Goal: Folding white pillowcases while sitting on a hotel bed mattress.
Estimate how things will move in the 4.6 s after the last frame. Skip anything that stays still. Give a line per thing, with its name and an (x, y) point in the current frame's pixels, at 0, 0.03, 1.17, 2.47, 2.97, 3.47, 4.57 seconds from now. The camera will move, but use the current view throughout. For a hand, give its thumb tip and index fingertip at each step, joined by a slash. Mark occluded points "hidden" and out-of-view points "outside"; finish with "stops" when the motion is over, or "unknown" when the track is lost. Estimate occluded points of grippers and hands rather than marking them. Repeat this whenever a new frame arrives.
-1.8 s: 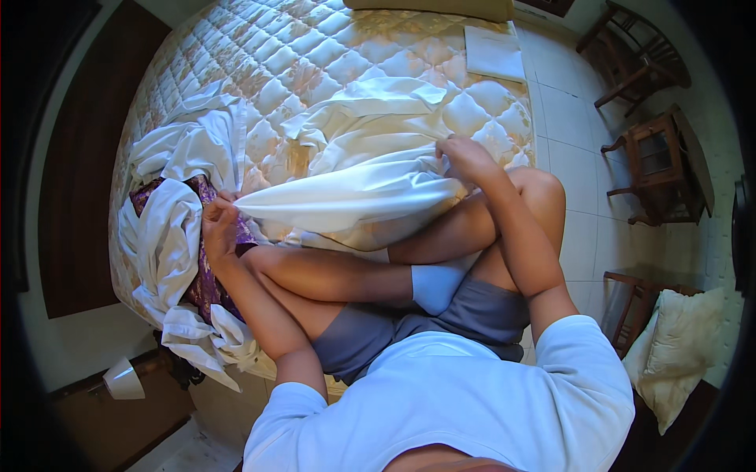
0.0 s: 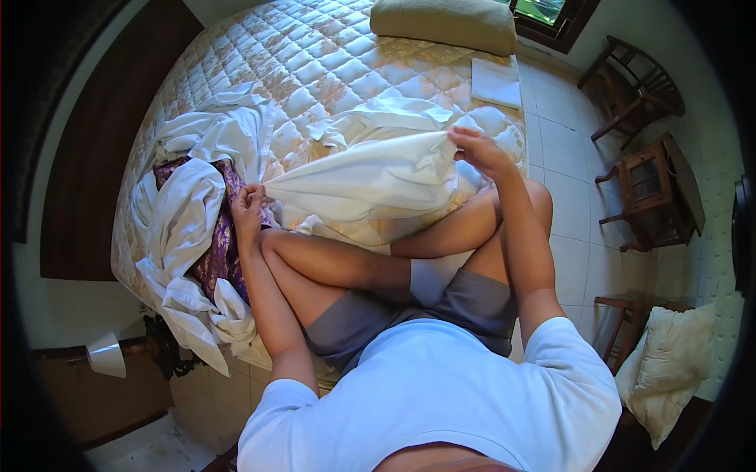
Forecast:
white pillowcase: (378, 175) (379, 174) (371, 175) outside outside (453, 81) (403, 163)
right hand: (443, 141)/(438, 147) (447, 136)/(440, 142) (432, 186)/(438, 186) unknown

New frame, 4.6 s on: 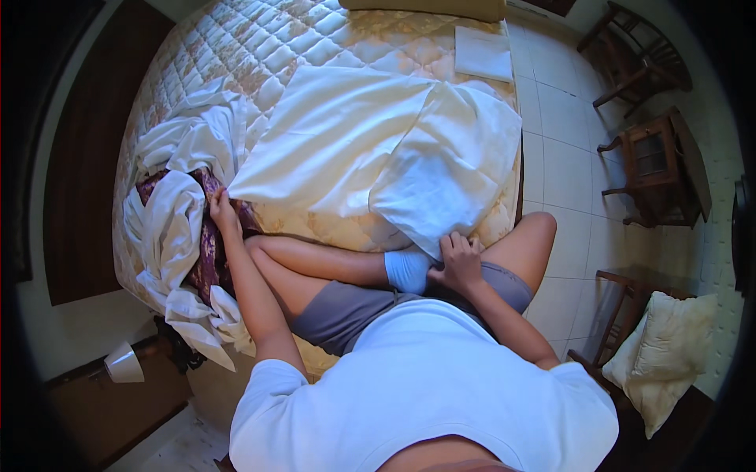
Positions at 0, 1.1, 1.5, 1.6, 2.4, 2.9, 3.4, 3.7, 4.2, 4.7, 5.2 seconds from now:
white pillowcase: (384, 147) (370, 159) (351, 402) (368, 358) (376, 207) (333, 179) (301, 301) (356, 88) (408, 64) (422, 74) (393, 153)
left hand: (223, 191)/(222, 187) (133, 177)/(131, 167) (109, 161)/(104, 144) (148, 89)/(150, 64) (365, 305)/(364, 260) (218, 233)/(205, 219) (138, 270)/(140, 243) (220, 61)/(217, 54) (331, 143)/(325, 131) (361, 130)/(363, 122) (321, 234)/(319, 230)
right hand: (438, 267)/(446, 250) (669, 149)/(671, 143) (710, 284)/(708, 260) (709, 174)/(697, 141) (458, 8)/(474, 6) (534, 24)/outside (641, 79)/(618, 64) outside (465, 106)/(468, 104) (483, 131)/(486, 128) (468, 229)/(470, 223)

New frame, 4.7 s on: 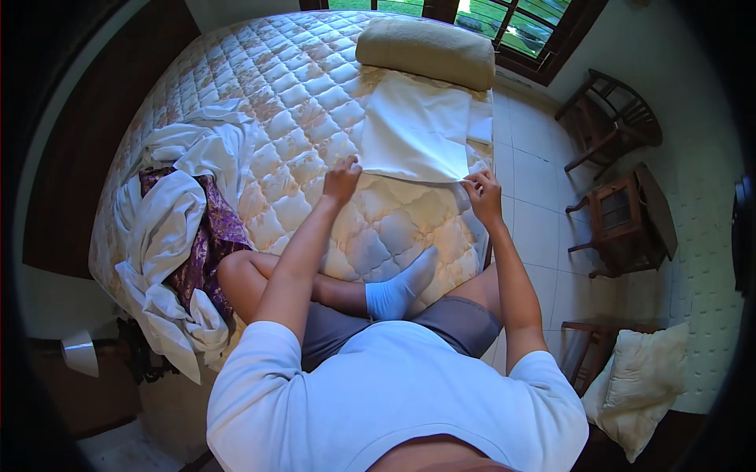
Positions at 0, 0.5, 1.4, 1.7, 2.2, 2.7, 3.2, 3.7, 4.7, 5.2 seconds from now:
white pillowcase: (417, 130) (386, 192) (389, 178) (390, 186) (390, 187) (389, 183) (389, 183) (390, 191) (389, 204) (388, 206)
left hand: (356, 173)/(358, 167) (310, 258)/(309, 253) (334, 197)/(327, 194) (332, 206)/(328, 207) (334, 190)/(328, 193) (380, 229)/(378, 200) (346, 189)/(331, 172) (346, 153)/(337, 154) (327, 212)/(330, 209) (328, 223)/(331, 220)
right hand: (462, 184)/(465, 181) (442, 267)/(445, 262) (445, 197)/(458, 194) (445, 211)/(456, 200) (445, 201)/(457, 189) (379, 222)/(386, 193) (424, 201)/(450, 180) (432, 158)/(443, 150) (449, 222)/(443, 220) (449, 231)/(445, 231)

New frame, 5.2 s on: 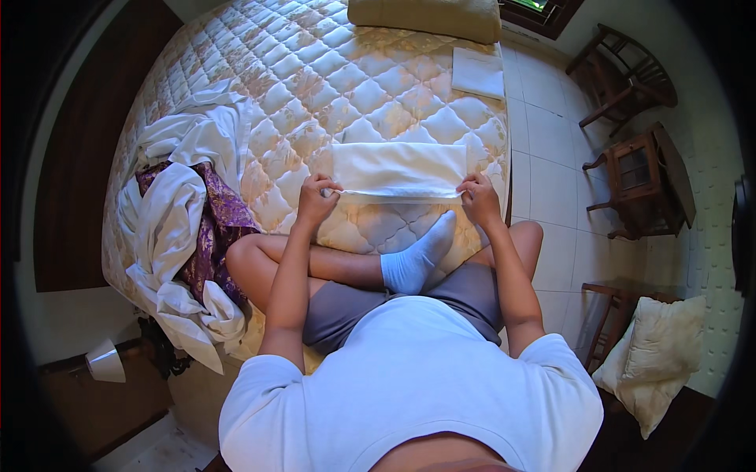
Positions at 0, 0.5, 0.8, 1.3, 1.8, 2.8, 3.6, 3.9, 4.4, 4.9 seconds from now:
white pillowcase: (398, 171) (402, 171) (402, 171) (402, 171) (400, 172) (365, 168) (367, 169) (378, 167) (486, 47) (483, 71)
left hand: (336, 195)/(339, 191) (385, 173)/(382, 144) (378, 176)/(354, 145) (420, 172)/(402, 144) (420, 221)/(402, 191) (346, 169)/(340, 153) (350, 174)/(331, 151) (314, 163)/(298, 159) (315, 165)/(301, 163) (317, 169)/(302, 163)
right hand: (465, 193)/(461, 193) (385, 169)/(392, 137) (429, 171)/(449, 143) (438, 171)/(460, 146) (448, 187)/(476, 164) (364, 187)/(372, 158) (377, 167)/(386, 154) (393, 162)/(385, 160) (495, 63)/(487, 51) (471, 76)/(474, 79)

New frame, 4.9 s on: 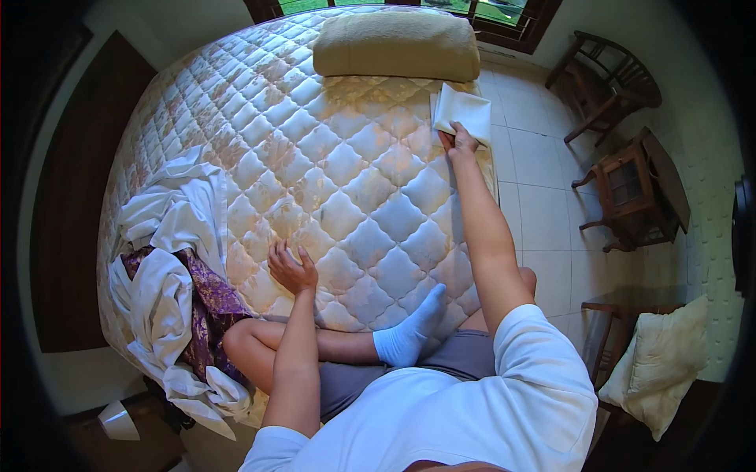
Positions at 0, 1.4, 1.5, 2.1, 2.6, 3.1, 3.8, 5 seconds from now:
white pillowcase: (207, 395) (207, 395) (207, 395) (207, 395) (207, 395) (207, 395) (207, 395) (343, 357)
right hand: (451, 121)/(454, 122) (430, 140)/(438, 113) (430, 140)/(438, 113) (431, 125)/(439, 100) (399, 221)/(408, 191) unknown

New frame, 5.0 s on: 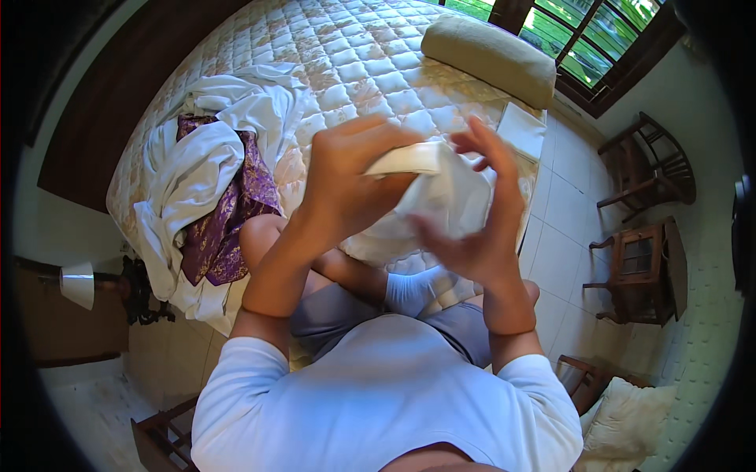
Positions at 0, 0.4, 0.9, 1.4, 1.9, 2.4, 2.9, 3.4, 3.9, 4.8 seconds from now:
white pillowcase: (419, 206) (388, 197) (410, 138) (435, 117) (422, 167) (428, 152) (410, 209) (428, 174) (416, 133) (417, 198)
left hand: (400, 157)/(404, 137) (394, 109)/(394, 81) (340, 103)/(332, 96) (309, 50)/(324, 50) (314, 101)/(320, 96) (355, 192)/(336, 156) (372, 241)/(361, 227) (353, 152)/(361, 137) (314, 84)/(311, 80) (352, 236)/(343, 223)
right hand: (457, 166)/(479, 120) (427, 134)/(429, 74) (535, 73)/(527, 41) (562, 88)/(543, 68) (540, 179)/(532, 169) (514, 171)/(518, 169) (467, 241)/(473, 226) (517, 169)/(519, 164) (498, 126)/(508, 86) (482, 238)/(485, 227)

